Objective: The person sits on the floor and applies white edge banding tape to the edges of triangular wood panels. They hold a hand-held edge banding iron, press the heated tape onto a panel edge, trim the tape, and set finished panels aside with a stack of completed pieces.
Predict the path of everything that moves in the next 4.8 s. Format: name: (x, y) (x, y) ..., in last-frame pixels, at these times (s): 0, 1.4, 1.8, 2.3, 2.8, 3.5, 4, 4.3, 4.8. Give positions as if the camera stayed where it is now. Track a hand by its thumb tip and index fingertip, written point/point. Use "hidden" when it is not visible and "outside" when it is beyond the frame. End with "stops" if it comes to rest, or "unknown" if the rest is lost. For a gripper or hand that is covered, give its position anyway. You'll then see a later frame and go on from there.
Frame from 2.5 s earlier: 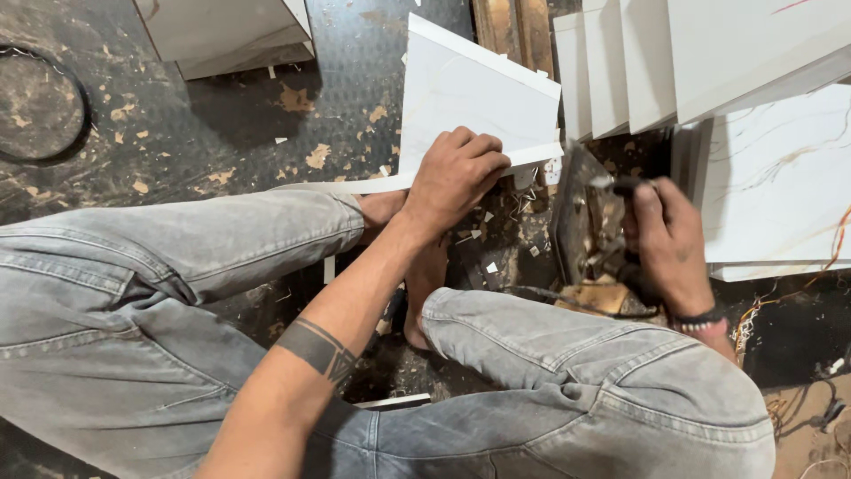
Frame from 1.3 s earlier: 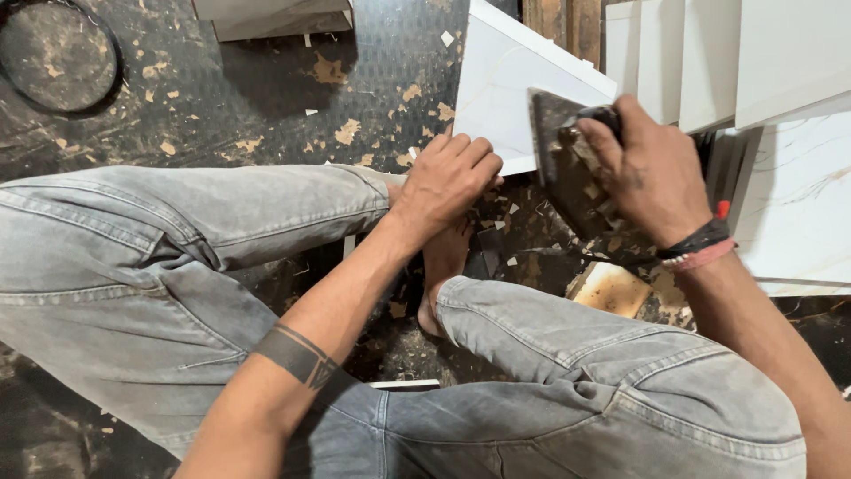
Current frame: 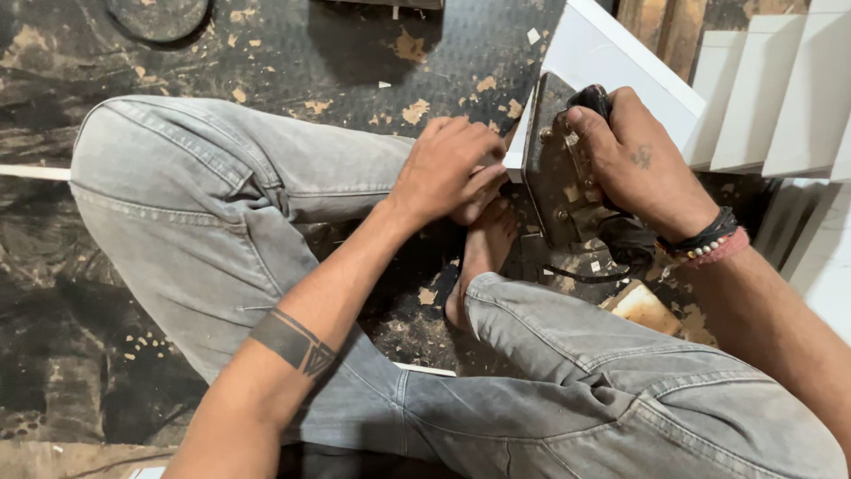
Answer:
metal iron with black handle: (572, 173) (541, 172) (548, 175) (558, 174) (564, 166) (639, 189) (673, 257) (634, 312) (636, 282)
white tapered wood panel box: (614, 77) (614, 77) (614, 77) (614, 77) (606, 72) (574, 117) (586, 112) (599, 109) (593, 106)
long white edge banding strip: (40, 173) (47, 168) (51, 153) (359, 105) (301, 108) stops
left hand: (504, 171)/(496, 152) (484, 151)/(485, 147) (474, 148)/(473, 147) (459, 129)/(470, 107) (508, 160)/(507, 153) (494, 177)/(492, 166) (481, 154)/(474, 126) (549, 193)/(567, 163) (584, 173)/(591, 155)
right hand: (578, 112)/(603, 134) (558, 112)/(571, 128) (562, 114)/(579, 131) (565, 110)/(581, 127) (584, 117)/(598, 135) (651, 158)/(675, 167) (674, 239)/(682, 244) (636, 294)/(649, 295) (623, 181)/(654, 153)

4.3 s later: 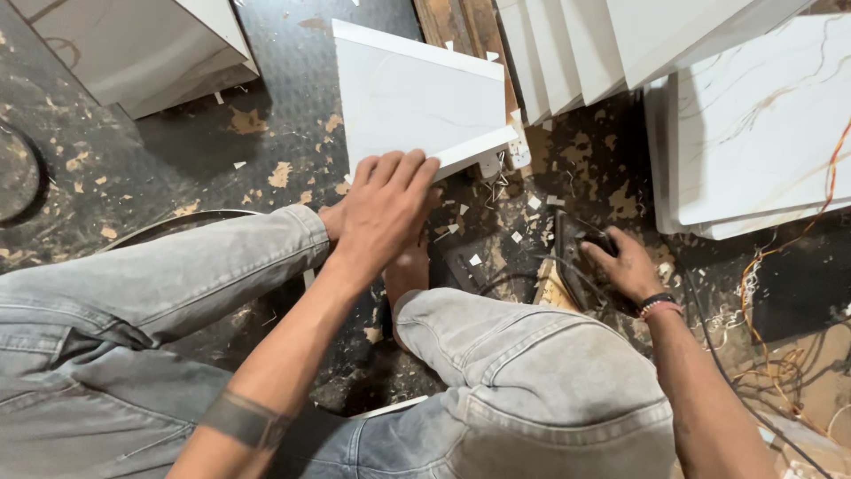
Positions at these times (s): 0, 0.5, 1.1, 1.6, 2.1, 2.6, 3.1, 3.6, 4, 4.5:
white tapered wood panel box: (419, 104) (419, 101) (419, 98) (401, 103) (408, 91) (405, 97) (423, 99) stops
left hand: (433, 195)/(431, 161) (455, 163)/(451, 144) (434, 174)/(443, 153) (387, 194)/(367, 155) (377, 199)/(366, 181) (394, 200)/(386, 183) (381, 191)/(345, 161) (382, 185)/(390, 165) (389, 182)/(408, 173) (386, 173)/(393, 159)
right hand: (582, 244)/(598, 238) (498, 152)/(512, 114) (512, 126)/(513, 118) (429, 87)/(434, 27) (301, 211)/(271, 147) (404, 106)/(409, 21) (534, 50)/(543, 33) (511, 112)/(506, 107) (513, 108)/(497, 98) (519, 107)/(516, 110)

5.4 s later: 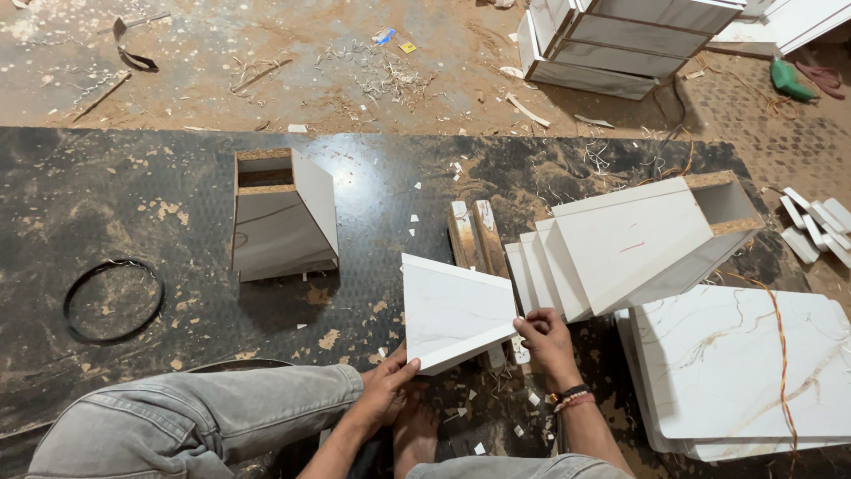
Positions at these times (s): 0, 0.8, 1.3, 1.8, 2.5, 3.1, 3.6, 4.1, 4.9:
white tapered wood panel box: (455, 313) (448, 306) (454, 306) (448, 314) (447, 312) (444, 318) (456, 316) (460, 346) (458, 336)
left hand: (419, 359)/(417, 344) (408, 368)/(417, 357) (412, 362)/(420, 346) (414, 369)/(420, 357) (467, 374)/(496, 336) (374, 405)/(403, 369) (412, 384)/(412, 364) (412, 327)/(420, 323) (415, 299)/(402, 307)
right hand: (519, 321)/(526, 316) (408, 356)/(399, 317) (424, 343)/(422, 305) (507, 302)/(533, 282) (514, 316)/(509, 297) (509, 318)/(508, 299) (517, 341)/(509, 326) (523, 341)/(518, 330) (520, 328)/(515, 328)

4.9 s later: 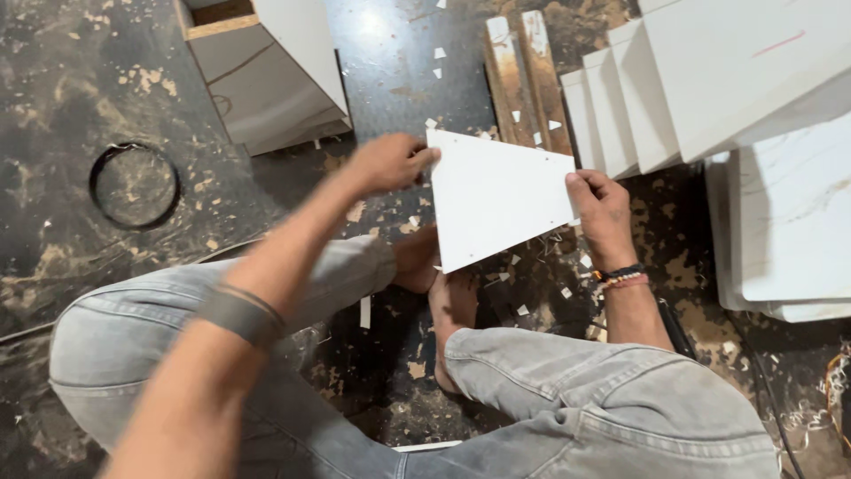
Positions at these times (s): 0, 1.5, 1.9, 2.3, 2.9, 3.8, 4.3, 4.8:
metal iron with black handle: (668, 326) (668, 326) (668, 326) (668, 326) (668, 326) (668, 326) (638, 322) (580, 186)
long white edge banding strip: (233, 249) (254, 229) (211, 270) (278, 155) (272, 144) (333, 140) (288, 147) (266, 149)
left hand: (439, 152)/(426, 164) (450, 224)/(453, 214) (426, 192)/(427, 180) (437, 151)/(442, 138) (433, 143)/(441, 128) (520, 159)/(521, 148) stops
right hand: (572, 178)/(567, 178) (543, 223)/(522, 221) (577, 227)/(579, 218) (553, 179)/(563, 157) (552, 165)/(553, 150) (685, 279)/(693, 273) (646, 302)/(656, 308) (645, 158)/(641, 185)

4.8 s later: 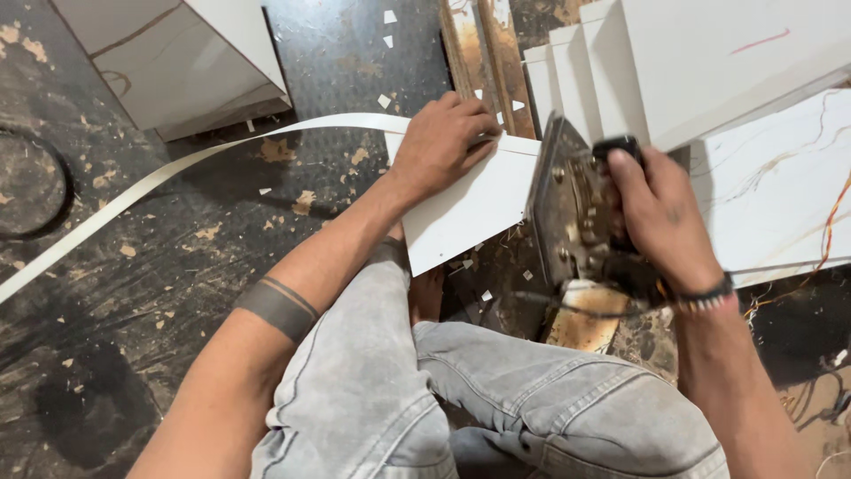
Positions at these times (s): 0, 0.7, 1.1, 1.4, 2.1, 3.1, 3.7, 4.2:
metal iron with black handle: (582, 213) (505, 138) (469, 128) (497, 136) (460, 129) (384, 114) (374, 117) (389, 120)
long white edge banding strip: (199, 156) (154, 162) (144, 163) (153, 161) (120, 170) (91, 182) (61, 185) (73, 209)
left hand: (495, 146)/(492, 136) (474, 141)/(477, 126) (431, 131)/(435, 122) (431, 132)/(436, 123) (425, 129)/(429, 125) (379, 113)/(373, 108) (386, 110)/(379, 108) (356, 113)/(374, 82)
right hand: (618, 154)/(612, 179) (555, 79)/(562, 104) (512, 70)/(524, 94) (538, 86)/(543, 97) (505, 71)/(519, 84) (413, 52)/(438, 59) (411, 52)/(440, 56) (415, 53)/(440, 52)

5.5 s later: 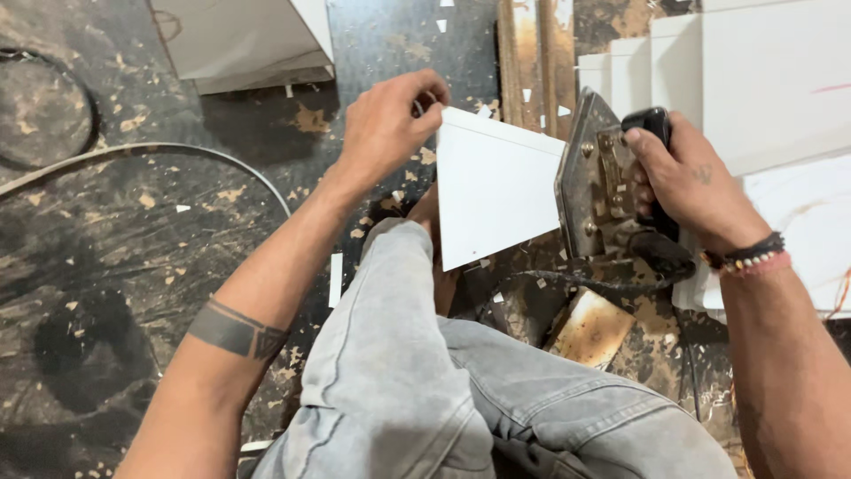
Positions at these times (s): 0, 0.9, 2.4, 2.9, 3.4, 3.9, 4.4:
metal iron with black handle: (605, 184) (620, 303) stops
left hand: (441, 102)/(446, 97) (519, 145)/(529, 136) (511, 92)/(477, 111) (482, 86)/(447, 116) (477, 88)/(449, 116) (541, 106)/(521, 109) (497, 87)/(454, 112)
right hand: (632, 134)/(632, 145) (631, 256)/(643, 241) (571, 149)/(573, 141) (537, 89)/(544, 136) (494, 72)/(494, 105) (567, 94)/(557, 125) (577, 77)/(540, 116)

